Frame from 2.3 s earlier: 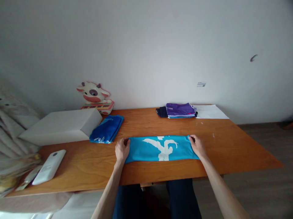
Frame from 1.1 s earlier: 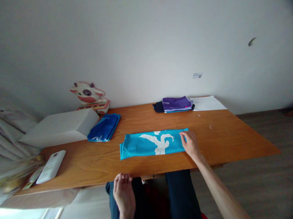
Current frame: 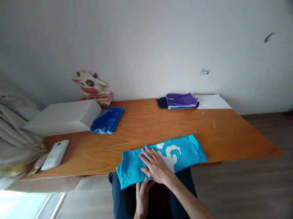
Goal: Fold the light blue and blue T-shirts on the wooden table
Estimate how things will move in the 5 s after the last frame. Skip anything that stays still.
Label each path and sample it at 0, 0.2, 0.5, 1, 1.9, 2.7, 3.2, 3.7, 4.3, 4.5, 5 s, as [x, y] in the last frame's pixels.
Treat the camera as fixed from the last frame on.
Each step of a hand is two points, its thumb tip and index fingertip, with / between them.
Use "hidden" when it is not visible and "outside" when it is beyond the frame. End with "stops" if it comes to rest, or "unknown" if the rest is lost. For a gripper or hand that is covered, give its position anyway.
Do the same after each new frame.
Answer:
light blue T-shirt with white figure: [161, 159] [160, 159] [159, 158] [142, 156] [150, 151] [151, 153] [153, 149] [172, 102] [177, 96] [178, 97] [176, 97]
left hand: [145, 176]/[144, 170] [134, 173]/[133, 168] [125, 167]/[125, 159] [109, 163]/[109, 152] [150, 163]/[152, 150] [136, 155]/[130, 148] [139, 147]/[134, 146] [159, 130]/[160, 128] [159, 131]/[162, 130] [160, 130]/[162, 131] [150, 129]/[151, 127]
right hand: [142, 170]/[139, 154] [142, 169]/[138, 155] [168, 158]/[165, 146] [176, 170]/[177, 151] [162, 153]/[163, 141] [166, 151]/[171, 146] [169, 147]/[171, 139] [174, 93]/[168, 92] [185, 92]/[184, 89] [187, 95]/[187, 92] [177, 100]/[178, 95]

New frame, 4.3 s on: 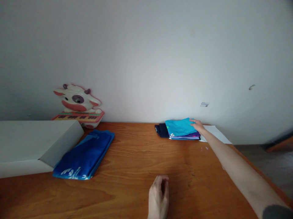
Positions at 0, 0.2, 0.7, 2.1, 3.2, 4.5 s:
blue Yantai Marathon T-shirt: [85, 155] [85, 155] [85, 155] outside outside outside
left hand: [167, 182]/[170, 181] [167, 181]/[170, 182] [155, 180]/[155, 175] outside outside outside
right hand: [191, 124]/[188, 120] [192, 127]/[191, 124] [182, 132]/[183, 125] outside outside/[177, 214] outside

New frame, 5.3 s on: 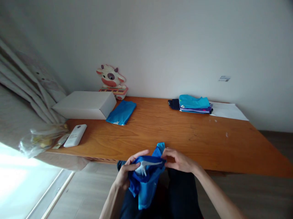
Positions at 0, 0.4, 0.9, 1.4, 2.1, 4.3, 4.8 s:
blue Yantai Marathon T-shirt: [147, 175] [161, 172] [192, 189] [182, 198] [170, 165] [164, 165] [164, 163]
left hand: [141, 164]/[147, 151] [148, 166]/[149, 150] [160, 177]/[159, 181] [134, 153]/[133, 154] [145, 181]/[140, 172] [142, 170]/[138, 162] [154, 134]/[151, 126]
right hand: [165, 164]/[163, 162] [186, 154]/[183, 154] [221, 170]/[217, 167] [244, 157]/[233, 157] [206, 182]/[207, 177] [186, 139]/[182, 132] [178, 136]/[179, 126]

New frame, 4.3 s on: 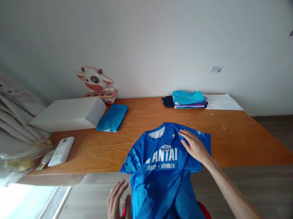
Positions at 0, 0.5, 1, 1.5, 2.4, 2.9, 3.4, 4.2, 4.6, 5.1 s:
blue Yantai Marathon T-shirt: [163, 172] [163, 169] [164, 161] [164, 169] [164, 162] stops
left hand: [137, 185]/[133, 175] [149, 138]/[145, 130] [150, 130]/[145, 121] [153, 133]/[148, 124] [159, 128]/[150, 118] [159, 128]/[149, 118] [157, 127]/[149, 118] [158, 128]/[149, 118] [158, 128]/[149, 118] [153, 126]/[149, 119]
right hand: [183, 140]/[178, 132] [175, 137]/[175, 126] [174, 129]/[175, 120] [168, 133]/[171, 122] [165, 129]/[172, 117] [164, 130]/[171, 117] [165, 129]/[171, 117] [164, 129]/[171, 117] [164, 130]/[171, 117] [168, 126]/[171, 118]

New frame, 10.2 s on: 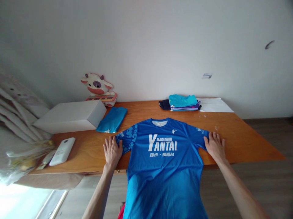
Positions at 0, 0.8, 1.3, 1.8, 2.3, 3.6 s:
left hand: [121, 141]/[115, 136] [124, 142]/[123, 141] [123, 141]/[120, 135] [121, 135]/[121, 135] [141, 134]/[143, 132] [147, 133]/[145, 128]
right hand: [206, 138]/[210, 133] [203, 138]/[200, 132] [189, 140]/[184, 129] [180, 141]/[178, 131] [176, 143]/[175, 132] [177, 135]/[175, 127]

